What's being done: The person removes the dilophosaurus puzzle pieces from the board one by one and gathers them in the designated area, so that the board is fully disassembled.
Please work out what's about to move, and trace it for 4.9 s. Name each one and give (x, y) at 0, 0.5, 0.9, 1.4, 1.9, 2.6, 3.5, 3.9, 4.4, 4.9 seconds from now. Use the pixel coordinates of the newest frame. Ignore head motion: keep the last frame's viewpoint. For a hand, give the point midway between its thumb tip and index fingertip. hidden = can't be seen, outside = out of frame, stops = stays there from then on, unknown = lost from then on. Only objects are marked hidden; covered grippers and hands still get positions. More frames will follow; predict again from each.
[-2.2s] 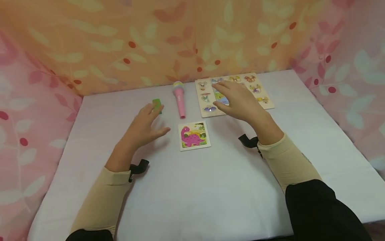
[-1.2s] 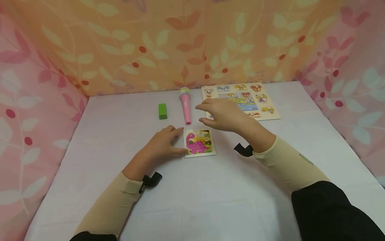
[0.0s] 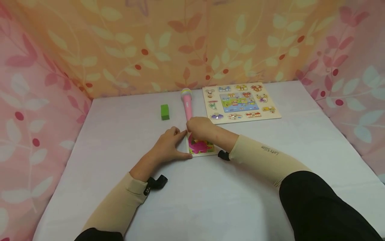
pink dinosaur head puzzle piece: (192, 137) (192, 135) (191, 133) (197, 127) (209, 122) (220, 129) (219, 133) hidden hidden hidden
right hand: (190, 136) (189, 134) (190, 132) (199, 127) (211, 123) (221, 128) (219, 131) (212, 128) (201, 134) (198, 136)

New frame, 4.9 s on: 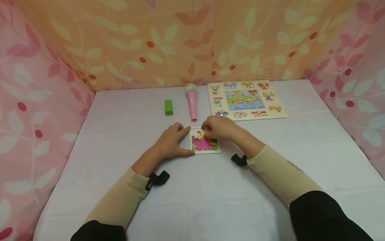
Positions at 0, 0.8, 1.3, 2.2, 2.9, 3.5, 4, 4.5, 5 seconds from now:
pale puzzle piece with pink spot: (202, 133) (202, 132) (204, 131) (212, 121) (231, 120) (239, 125) (236, 129) (236, 128) hidden
right hand: (203, 133) (203, 133) (204, 132) (215, 123) (235, 121) (242, 125) (239, 129) (238, 128) (227, 123)

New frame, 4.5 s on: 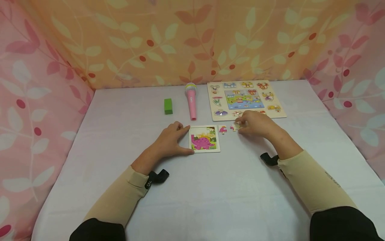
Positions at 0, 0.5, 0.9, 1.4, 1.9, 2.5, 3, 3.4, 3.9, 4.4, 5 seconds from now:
dark-cornered green and white puzzle piece: (211, 130) (211, 130) (211, 130) (211, 130) (211, 131) (211, 130) (211, 130) (212, 127) (225, 119) (243, 116) (251, 126)
right hand: (237, 127) (227, 122) (217, 125) (212, 132) (212, 134) (211, 133) (212, 132) (214, 128) (226, 120) (244, 117) (252, 125)

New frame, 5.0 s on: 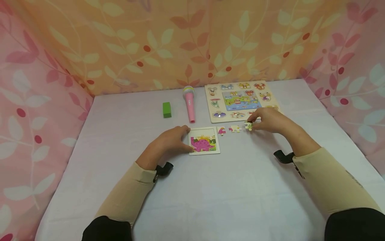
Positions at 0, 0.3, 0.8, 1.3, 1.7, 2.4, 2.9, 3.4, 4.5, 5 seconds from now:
pink and green puzzle piece: (196, 141) (196, 141) (196, 141) (196, 141) (196, 141) (196, 141) (196, 141) (195, 140) (197, 138) (204, 132)
right hand: (250, 126) (251, 128) (252, 126) (249, 116) (237, 114) (205, 126) (195, 137) (196, 141) (197, 138) (206, 132)

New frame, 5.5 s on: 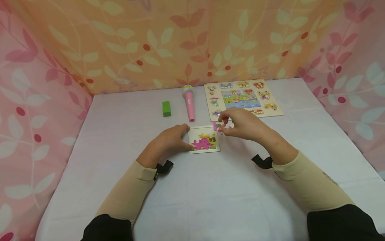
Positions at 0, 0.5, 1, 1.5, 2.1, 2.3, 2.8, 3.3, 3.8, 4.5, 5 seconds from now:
pink and green puzzle piece: (218, 126) (224, 133) (223, 140) stops
pink and yellow puzzle piece: (204, 139) (204, 139) (204, 139) (204, 139) (204, 139) (204, 139) (204, 139) (203, 138) (203, 138) (202, 136) (210, 134)
right hand: (221, 127) (227, 136) (225, 140) (225, 140) (224, 127) (220, 126) (206, 130) (202, 138) (201, 138) (203, 135) (211, 133)

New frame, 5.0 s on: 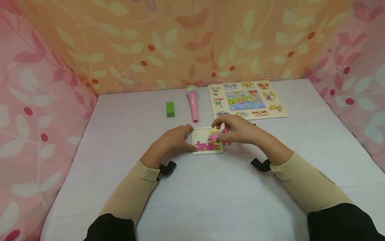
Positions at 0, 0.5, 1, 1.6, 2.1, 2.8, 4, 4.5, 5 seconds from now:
pink and yellow puzzle piece: (214, 135) (230, 134) (241, 138) (241, 140) (241, 141) (241, 141) hidden hidden hidden
right hand: (214, 134) (231, 133) (242, 138) (243, 141) (245, 133) (236, 124) (215, 141) (215, 140) (214, 136)

